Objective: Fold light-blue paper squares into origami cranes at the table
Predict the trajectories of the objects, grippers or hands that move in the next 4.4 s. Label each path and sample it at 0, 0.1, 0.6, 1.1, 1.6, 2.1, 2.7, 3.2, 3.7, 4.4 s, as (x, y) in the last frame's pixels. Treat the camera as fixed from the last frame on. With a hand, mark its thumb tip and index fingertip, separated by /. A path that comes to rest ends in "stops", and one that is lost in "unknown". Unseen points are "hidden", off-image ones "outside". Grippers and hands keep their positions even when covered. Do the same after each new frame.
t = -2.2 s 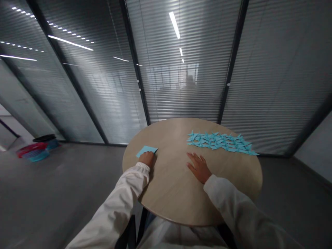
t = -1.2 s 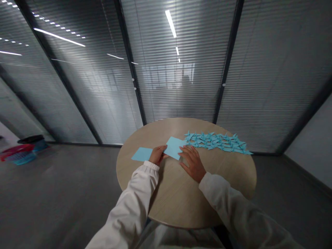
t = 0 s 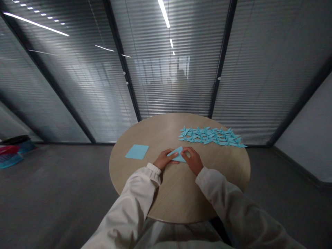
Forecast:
left hand: (178, 155)/(178, 154) (180, 157)/(178, 155) (180, 157)/(176, 158) (177, 155)/(174, 158) (177, 154)/(176, 157) (178, 155)/(176, 158) (176, 154)/(172, 153) (170, 149)/(169, 151) (175, 152)/(173, 151) (178, 156)/(176, 158)

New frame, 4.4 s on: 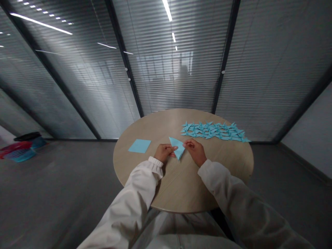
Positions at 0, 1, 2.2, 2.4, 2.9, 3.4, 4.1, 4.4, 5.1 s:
light-blue paper square: (178, 147) (179, 143) (181, 141) (179, 140) (176, 150) (176, 152) (171, 158) (171, 157) (173, 151)
left hand: (179, 148)/(177, 151) (181, 152)/(183, 156) (180, 149)/(178, 160) (176, 145)/(177, 144) (177, 146)/(176, 148) (172, 141)/(173, 144) (167, 141)/(167, 145) (167, 140)/(169, 145) (171, 142)/(171, 146)
right hand: (184, 145)/(185, 145) (186, 142)/(187, 142) (189, 141)/(189, 140) (186, 143)/(187, 142) (182, 148)/(182, 145) (180, 151)/(180, 149) (175, 161)/(177, 159) (175, 158)/(178, 157) (176, 153)/(179, 152)

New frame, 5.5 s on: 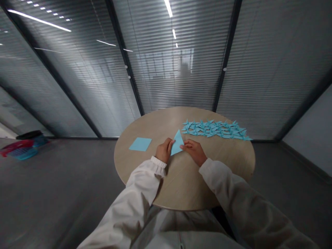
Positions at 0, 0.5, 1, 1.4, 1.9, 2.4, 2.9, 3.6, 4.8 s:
light-blue paper square: (177, 143) (176, 148) (173, 156) (173, 157) (178, 148) (176, 146) (180, 147) (182, 146) (184, 155)
left hand: (173, 142)/(174, 145) (173, 141)/(173, 147) (172, 140)/(172, 146) (170, 140)/(173, 143) (176, 142)/(176, 144) (175, 143)/(174, 146) (180, 150)/(181, 149) (183, 150)/(182, 151) (184, 153)/(181, 157)
right hand: (181, 147)/(183, 147) (179, 150)/(182, 149) (177, 156)/(180, 154) (177, 157)/(179, 156) (182, 147)/(182, 147) (180, 154)/(177, 150) (182, 146)/(183, 147) stops

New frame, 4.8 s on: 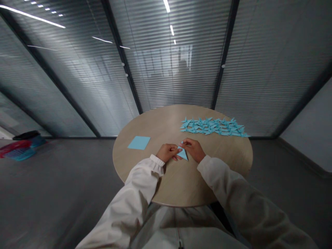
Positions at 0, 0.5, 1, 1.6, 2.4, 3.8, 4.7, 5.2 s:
light-blue paper square: (182, 153) (182, 153) (178, 145) (176, 149) (177, 146) (180, 142) (178, 148) (180, 154)
left hand: (183, 151)/(180, 154) (183, 151)/(181, 154) (177, 143)/(174, 143) (177, 143)/(175, 145) (178, 144)/(176, 148) (178, 145)/(174, 150) (177, 145)/(175, 146) (180, 150)/(177, 150)

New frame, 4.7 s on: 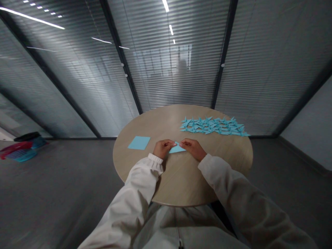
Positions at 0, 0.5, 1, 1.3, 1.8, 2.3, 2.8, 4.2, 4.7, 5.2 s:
light-blue paper square: (177, 148) (180, 154) (180, 154) (181, 153) (181, 155) (181, 154) (181, 153) (181, 152) (179, 149) (175, 143)
left hand: (177, 144)/(175, 146) (179, 150)/(177, 150) (179, 151)/(177, 151) (180, 150)/(178, 151) (180, 153)/(178, 152) (181, 152)/(178, 152) (181, 152)/(177, 153) (180, 148)/(178, 151) (177, 145)/(176, 150) (172, 141)/(172, 141)

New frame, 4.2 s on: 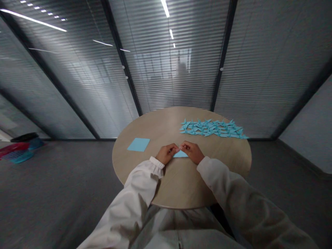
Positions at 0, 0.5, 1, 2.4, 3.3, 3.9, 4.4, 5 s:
light-blue paper square: (181, 154) (179, 151) (175, 145) (175, 147) (177, 146) (179, 147) (182, 145) (179, 147)
left hand: (179, 150)/(178, 153) (177, 147)/(175, 151) (172, 143)/(172, 143) (172, 140)/(173, 142) (176, 145)/(176, 143) (177, 151)/(177, 145) (174, 148)/(175, 143) (169, 138)/(173, 137)
right hand: (180, 148)/(181, 150) (181, 147)/(181, 150) (183, 146)/(183, 150) (180, 151)/(177, 150) (181, 149)/(181, 149) (184, 145)/(188, 139) (187, 143)/(186, 141) (189, 145)/(181, 143)

